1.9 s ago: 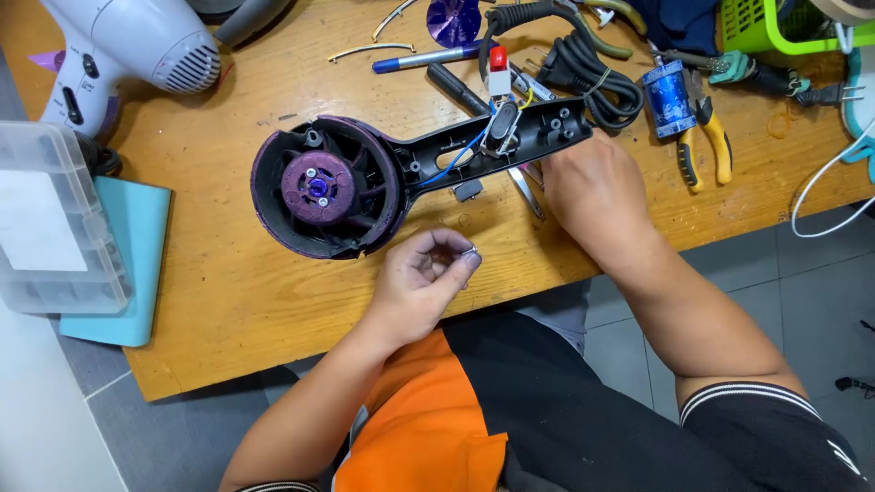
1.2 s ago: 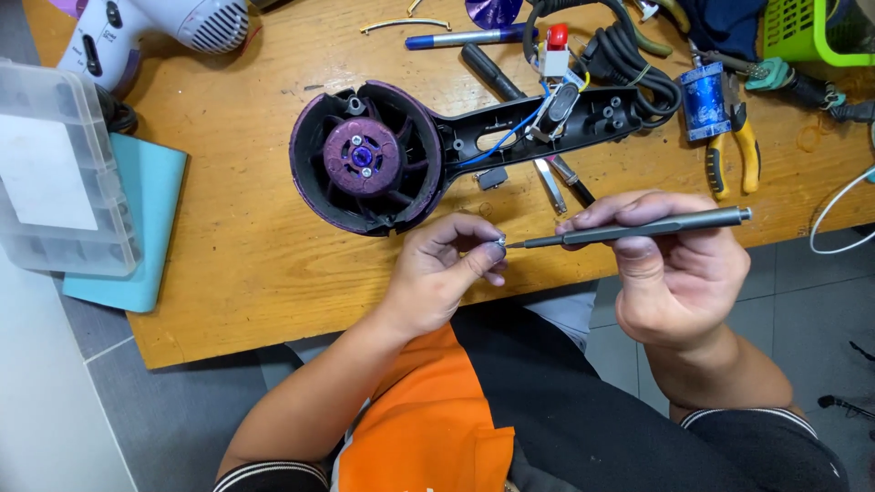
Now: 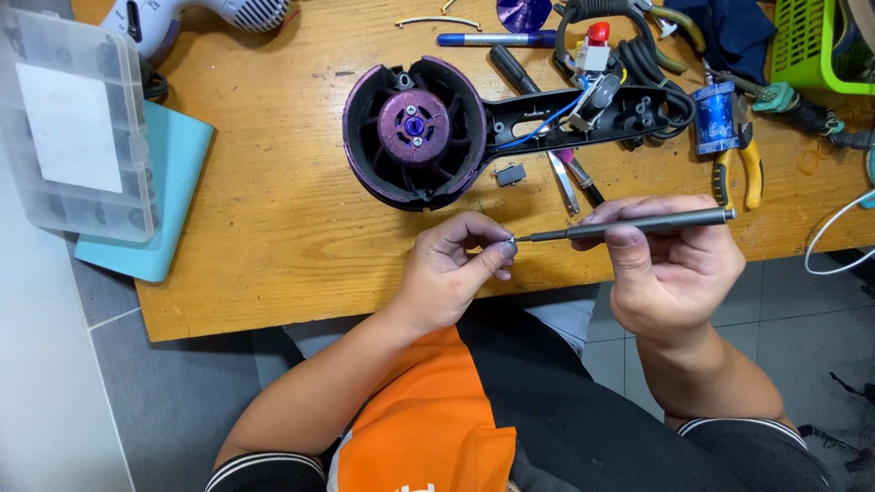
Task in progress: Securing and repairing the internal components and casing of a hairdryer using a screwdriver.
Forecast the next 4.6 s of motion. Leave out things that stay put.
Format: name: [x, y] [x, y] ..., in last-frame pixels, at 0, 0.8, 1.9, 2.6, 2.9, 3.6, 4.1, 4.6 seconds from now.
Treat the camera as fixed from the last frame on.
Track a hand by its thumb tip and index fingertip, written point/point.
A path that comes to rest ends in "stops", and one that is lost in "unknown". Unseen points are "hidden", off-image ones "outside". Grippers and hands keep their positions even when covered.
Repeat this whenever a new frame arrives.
gray precision screwdriver: [632, 225] [648, 195] [586, 183] [544, 202] [542, 191] [512, 161] [473, 111] [502, 153]
small silver screw: [510, 241] [438, 221] [415, 196] [410, 198] [411, 202] [412, 197] hidden hidden
left hand: [512, 251]/[510, 241] [494, 237]/[367, 149] [476, 190]/[451, 129] [471, 196]/[448, 127] [470, 199]/[449, 126] [472, 185]/[451, 130] [483, 188]/[445, 124] [480, 178]/[453, 126]
right hand: [615, 226]/[628, 214] [593, 200]/[640, 153] [505, 196]/[532, 138] [474, 209]/[500, 159] [469, 203]/[505, 159] [426, 183]/[475, 162] [466, 128]/outside [454, 188]/[532, 79]

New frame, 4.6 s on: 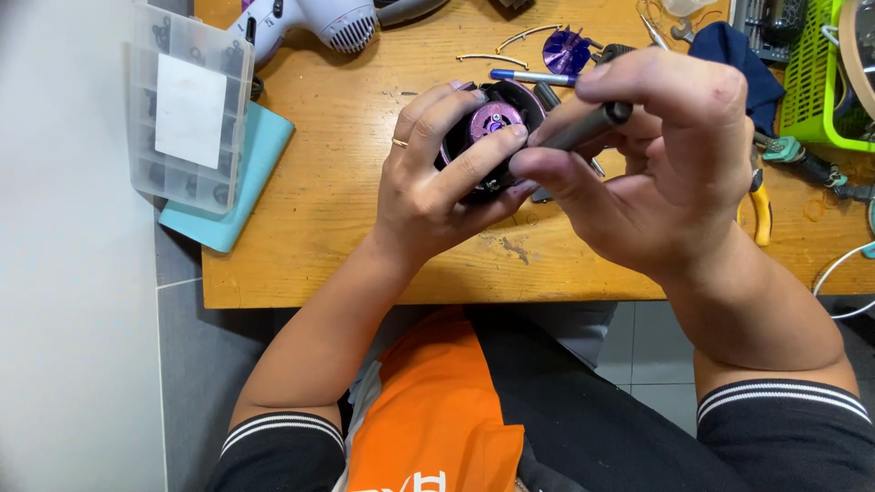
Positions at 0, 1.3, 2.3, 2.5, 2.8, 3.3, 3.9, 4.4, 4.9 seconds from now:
gray precision screwdriver: [571, 138] [546, 160] [545, 143] [552, 158] [554, 142] [542, 157] [548, 170] [542, 168] [540, 174]
left hand: [531, 178]/[518, 132] [531, 182]/[507, 128] [529, 189]/[502, 134] [526, 184]/[503, 135] [524, 181]/[505, 133] [528, 189]/[505, 133] [534, 188]/[508, 133] [530, 190]/[501, 135] [535, 191]/[500, 136]
right hand: [529, 164]/[601, 86] [544, 159]/[515, 148] [519, 170]/[532, 90] [518, 180]/[552, 150] [528, 150]/[521, 139] [504, 182]/[535, 134] [510, 195]/[547, 167] [524, 191]/[527, 112] [515, 191]/[517, 166]

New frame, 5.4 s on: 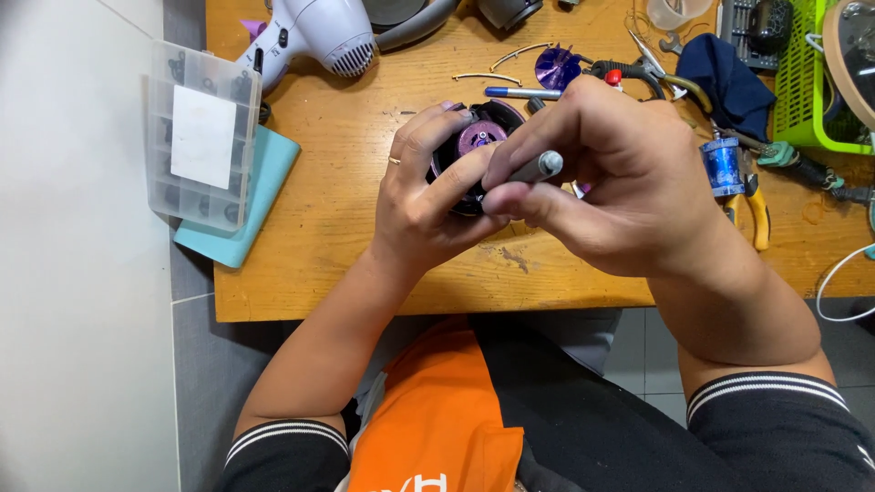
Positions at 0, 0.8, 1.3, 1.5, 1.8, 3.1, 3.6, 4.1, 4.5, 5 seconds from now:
purple and black opened hairdryer: [481, 142] [482, 141] [488, 144] [490, 145] [474, 143] [489, 148] [491, 152] stops
gray precision screwdriver: [526, 174] [522, 162] [526, 179] [546, 175] [514, 173] [542, 171] [551, 179] [618, 260] [550, 212] [562, 233]
right hand: [490, 200]/[517, 164] [508, 195]/[517, 148] [480, 199]/[509, 176] [496, 190]/[530, 174] [492, 188]/[480, 134] [506, 179]/[519, 169] [516, 187]/[527, 173] [629, 271]/[601, 261] [552, 225]/[555, 225] [546, 218]/[545, 222]

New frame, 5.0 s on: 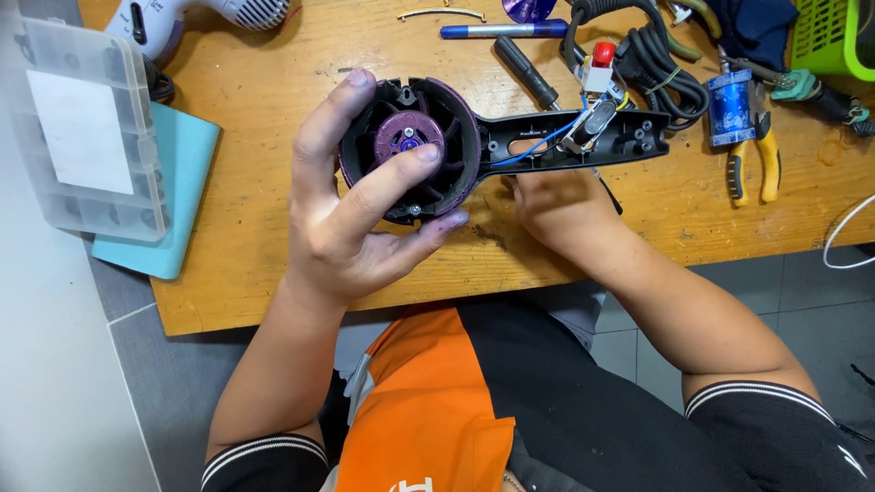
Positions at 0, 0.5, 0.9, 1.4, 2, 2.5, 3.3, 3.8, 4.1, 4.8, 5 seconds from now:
gray precision screwdriver: [537, 209] [554, 255] [606, 229] [613, 249] [702, 332] [678, 353] [667, 318] [665, 341] [660, 345] [686, 44] [643, 28]
small silver screw: hidden hidden [530, 217] [548, 267] [494, 273] [496, 264] [496, 263] [497, 266] [470, 282] [450, 89] [414, 79]
left hand: [458, 210]/[428, 153] [460, 212]/[396, 133] [513, 279]/[489, 205] [520, 291]/[541, 266] [478, 271]/[493, 265] [478, 266]/[492, 258] [482, 263]/[498, 257] [487, 270]/[492, 258] [495, 287]/[500, 250] [420, 222]/[343, 64] [395, 157]/[399, 79]
right hand: [524, 183]/[523, 186] [539, 252]/[530, 246] [546, 223]/[538, 210] [557, 278]/[567, 242] [802, 394]/[718, 318] [723, 406]/[669, 331] [694, 357]/[650, 283] [695, 381]/[653, 304] [696, 396]/[651, 308] [726, 50]/outside [622, 49]/[586, 3]

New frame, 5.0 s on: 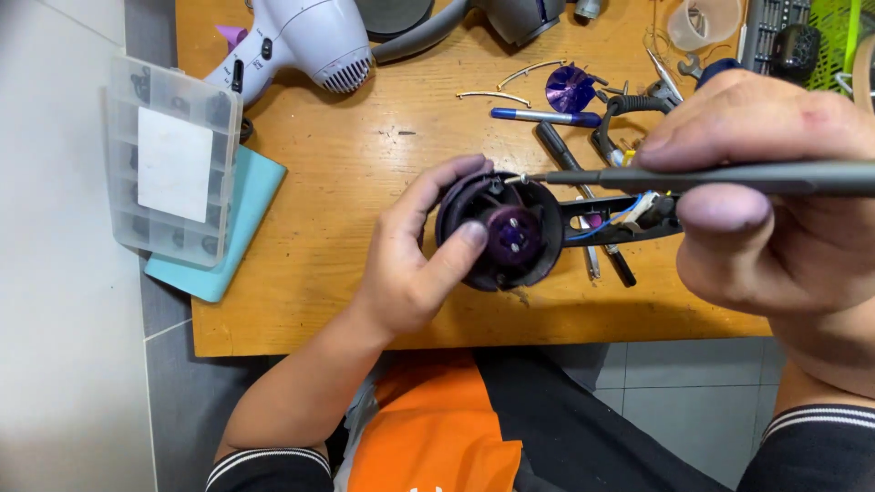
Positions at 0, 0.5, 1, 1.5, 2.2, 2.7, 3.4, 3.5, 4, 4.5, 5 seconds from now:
purple and black opened hairdryer: [509, 232] [507, 243] [518, 259] [523, 260] [524, 257] [508, 252] [500, 253] [505, 256] [499, 250] stops
gray precision screwdriver: [711, 178] [660, 271] [608, 319] [616, 318] [636, 284] [615, 251] [584, 191] [587, 197] [571, 190] [561, 193] [546, 194]
small silver screw: [515, 179] [513, 220] [505, 242] [505, 231] [500, 222] [486, 218] [474, 221] [479, 223] [472, 216] stops
left hand: [477, 230]/[479, 163] [478, 256]/[491, 184] [493, 285]/[494, 200] [502, 287]/[498, 200] [505, 284]/[500, 219] [499, 274]/[488, 210] [488, 274]/[478, 211] [493, 276]/[483, 213] [486, 268]/[478, 206] [483, 276]/[474, 207] [479, 271]/[470, 206]
right hand: [699, 194]/[660, 145] [719, 347]/[658, 265] [636, 415]/[610, 329] [612, 377]/[604, 301] [599, 311]/[588, 254] [552, 268]/[555, 222] [590, 214]/[568, 149] [568, 213]/[570, 183] [527, 216]/[576, 175] [503, 220]/[541, 179] [540, 212]/[507, 161]

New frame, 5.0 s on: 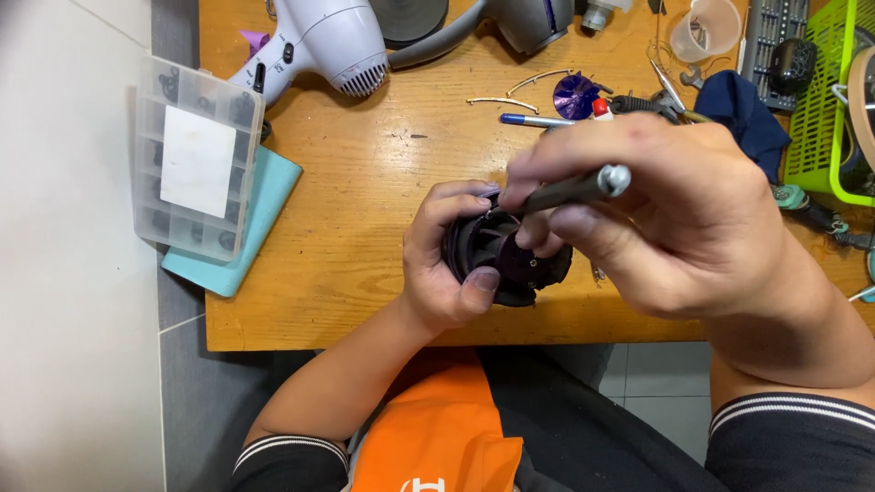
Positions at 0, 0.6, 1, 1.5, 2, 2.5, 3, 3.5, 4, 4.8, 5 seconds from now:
purple and black opened hairdryer: [506, 250] [534, 271] [533, 266] [527, 270] [524, 273] [522, 275] [529, 269] [527, 269] [524, 268] [508, 263] [509, 265]
gray precision screwdriver: [561, 194] [635, 238] [654, 286] [633, 307] [618, 318] [609, 322] [618, 312] [621, 307] [624, 298] [607, 274] [608, 280]
small silver screw: [488, 213] [521, 244] [530, 255] [529, 267] [523, 272] [522, 271] [527, 269] [532, 267] [531, 262] [517, 249] [525, 255]
left hand: [492, 269]/[483, 207] [552, 339]/[519, 230] [548, 304]/[524, 222] [498, 263]/[521, 232] [507, 276]/[505, 258] [522, 304]/[497, 244] [529, 282]/[522, 237] [531, 298]/[522, 238] [532, 298]/[531, 238] [503, 277]/[526, 229] [504, 277]/[524, 226]
right hand: [555, 210]/[525, 164] [626, 251]/[626, 228] [672, 310]/[700, 283] [651, 336]/[662, 305] [638, 348]/[645, 316] [632, 357]/[640, 327] [650, 342]/[652, 311] [638, 328]/[656, 310] [640, 316]/[659, 298] [625, 282]/[610, 288] [613, 286]/[620, 267]

